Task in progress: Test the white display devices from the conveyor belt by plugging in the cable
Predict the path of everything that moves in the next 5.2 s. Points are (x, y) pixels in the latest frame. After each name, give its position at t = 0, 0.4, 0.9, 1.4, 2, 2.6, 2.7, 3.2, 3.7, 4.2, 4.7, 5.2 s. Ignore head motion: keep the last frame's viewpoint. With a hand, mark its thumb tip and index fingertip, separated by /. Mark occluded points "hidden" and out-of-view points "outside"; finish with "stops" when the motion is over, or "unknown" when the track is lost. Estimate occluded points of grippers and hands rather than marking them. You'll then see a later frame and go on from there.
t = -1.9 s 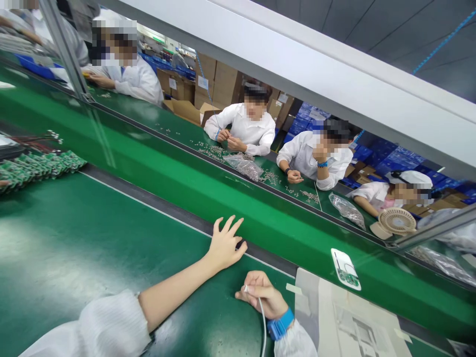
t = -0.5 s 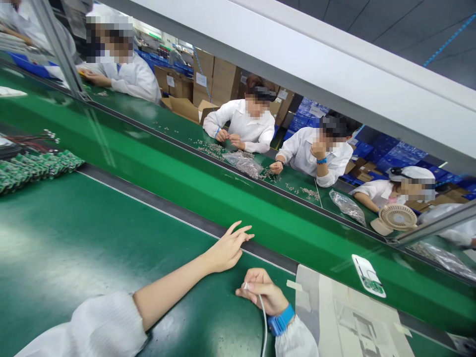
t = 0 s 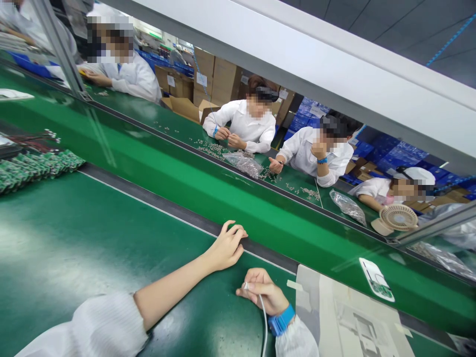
left hand: (241, 244)/(250, 240) (240, 249)/(255, 246) (240, 249)/(255, 247) (240, 249)/(255, 246) (243, 250)/(256, 243) (243, 251)/(251, 245) (242, 251)/(251, 245) (244, 252)/(252, 246) stops

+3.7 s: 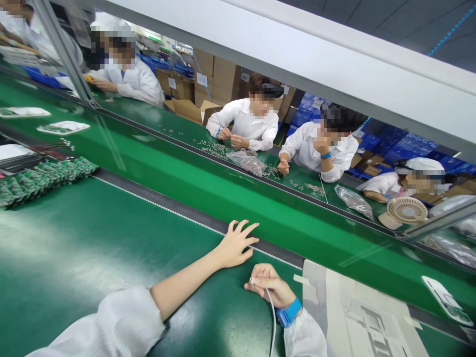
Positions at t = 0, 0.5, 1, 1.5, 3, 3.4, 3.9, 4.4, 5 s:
left hand: (251, 249)/(259, 242) (251, 248)/(257, 241) (251, 250)/(257, 242) (251, 251)/(258, 242) (251, 246)/(259, 229) (250, 246)/(258, 242) (250, 247)/(258, 242) (250, 248)/(258, 242) (250, 246)/(257, 237)

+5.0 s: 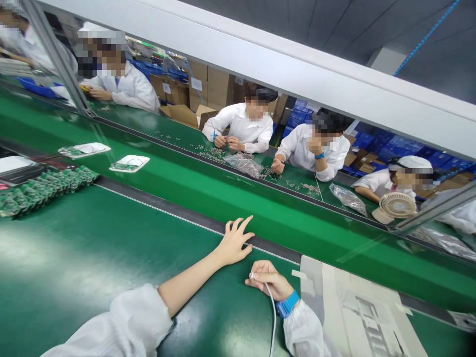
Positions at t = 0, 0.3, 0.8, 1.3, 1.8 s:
white cable with plug: (272, 301) (271, 299) (267, 294) (266, 291) (264, 292)
left hand: (249, 245)/(256, 236) (249, 244)/(258, 238) (247, 239)/(250, 235) (241, 234)/(245, 235) (202, 218)/(205, 210)

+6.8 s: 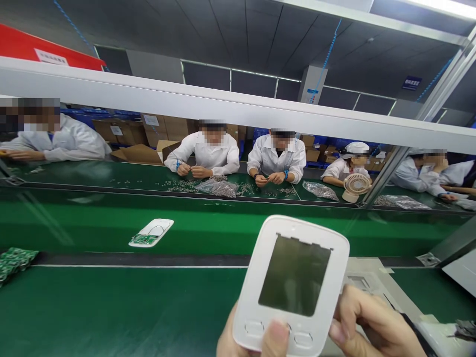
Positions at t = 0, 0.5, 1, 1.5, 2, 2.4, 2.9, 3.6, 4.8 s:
white display device: hidden hidden (286, 275) (283, 262) (283, 265) (285, 266) (292, 264) (298, 269) (306, 284)

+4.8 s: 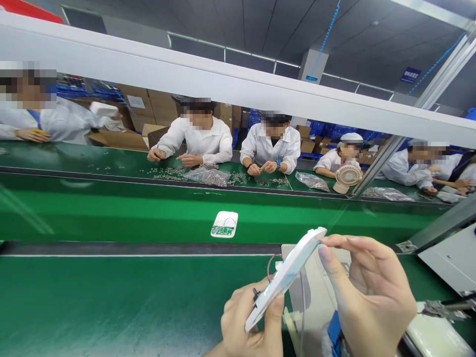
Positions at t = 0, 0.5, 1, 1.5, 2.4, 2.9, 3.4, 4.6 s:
white cable with plug: (303, 307) (303, 307) (295, 300) (291, 295) (290, 302) outside outside (236, 273)
white display device: (286, 278) (287, 263) (282, 258) (254, 225) (245, 228) stops
white display device: (224, 224) (224, 224) (224, 224) (224, 224) (224, 224) (261, 234) (325, 252) (153, 263)
left hand: (274, 289)/(277, 288) (277, 285)/(273, 286) (273, 282)/(273, 269) (251, 233)/(253, 230) (258, 226)/(243, 217) unknown
right hand: (325, 254)/(348, 243) (327, 260)/(333, 250) (321, 271)/(318, 279) (272, 247)/(269, 259) (273, 276)/(271, 284) (343, 336)/(334, 338) (315, 316)/(309, 315) (231, 271)/(232, 276)

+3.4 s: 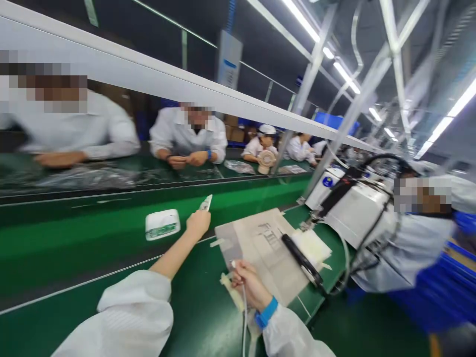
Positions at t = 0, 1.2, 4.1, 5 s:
white cable with plug: (245, 302) (158, 272) (165, 249) (182, 259)
white display device: (205, 205) (49, 270) (50, 246) (17, 233)
left hand: (218, 212)/(215, 214) (123, 281)/(134, 266) (121, 269)/(131, 249) (45, 244)/(28, 238)
right hand: (237, 265)/(234, 267) (152, 271)/(155, 276) (167, 249)/(167, 219) (181, 260)/(173, 233)

